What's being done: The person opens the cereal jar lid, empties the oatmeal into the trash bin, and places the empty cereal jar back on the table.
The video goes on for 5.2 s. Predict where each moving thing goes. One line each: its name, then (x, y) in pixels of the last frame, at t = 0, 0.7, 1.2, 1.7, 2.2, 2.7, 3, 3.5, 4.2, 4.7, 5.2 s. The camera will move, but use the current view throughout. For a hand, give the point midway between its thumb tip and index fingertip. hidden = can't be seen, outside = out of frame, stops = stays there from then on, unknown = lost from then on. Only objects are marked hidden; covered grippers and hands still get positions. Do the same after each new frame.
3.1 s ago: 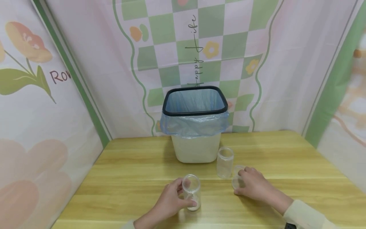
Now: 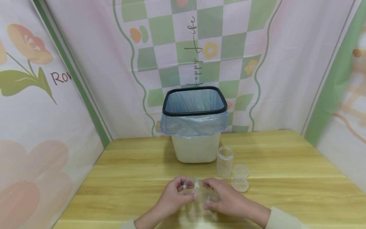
clear plastic jar: (201, 193) (202, 193) (205, 191) (208, 189) (210, 186) (212, 183) (215, 181) (221, 174) (230, 145) (233, 113) (227, 89)
left hand: (201, 189) (200, 183) (187, 158) (176, 128) (178, 112) (182, 107) stops
right hand: (210, 194) (210, 194) (212, 193) (215, 191) (217, 188) (219, 187) (221, 184) (227, 177) (237, 148) (240, 118) (237, 92)

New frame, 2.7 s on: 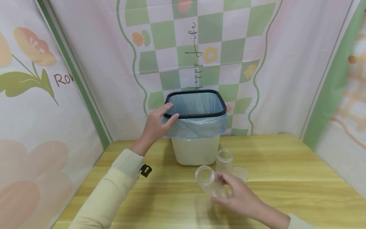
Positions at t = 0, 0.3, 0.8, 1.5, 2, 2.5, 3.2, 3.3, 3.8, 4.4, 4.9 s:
clear plastic jar: (212, 184) (214, 182) (220, 175) (229, 147) (232, 116) (227, 92) (218, 91) (218, 90) (215, 90) (213, 92) (212, 91)
right hand: (218, 188) (220, 185) (226, 179) (236, 150) (239, 121) (236, 95) (230, 88) (230, 88) (228, 84) (221, 86) (213, 90)

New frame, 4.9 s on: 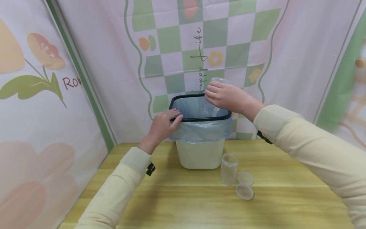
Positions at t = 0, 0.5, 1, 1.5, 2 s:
clear plastic jar: (217, 95) (209, 96) (207, 99) (207, 95) (207, 98)
right hand: (218, 94) (212, 98) (213, 102) (210, 97) (211, 100)

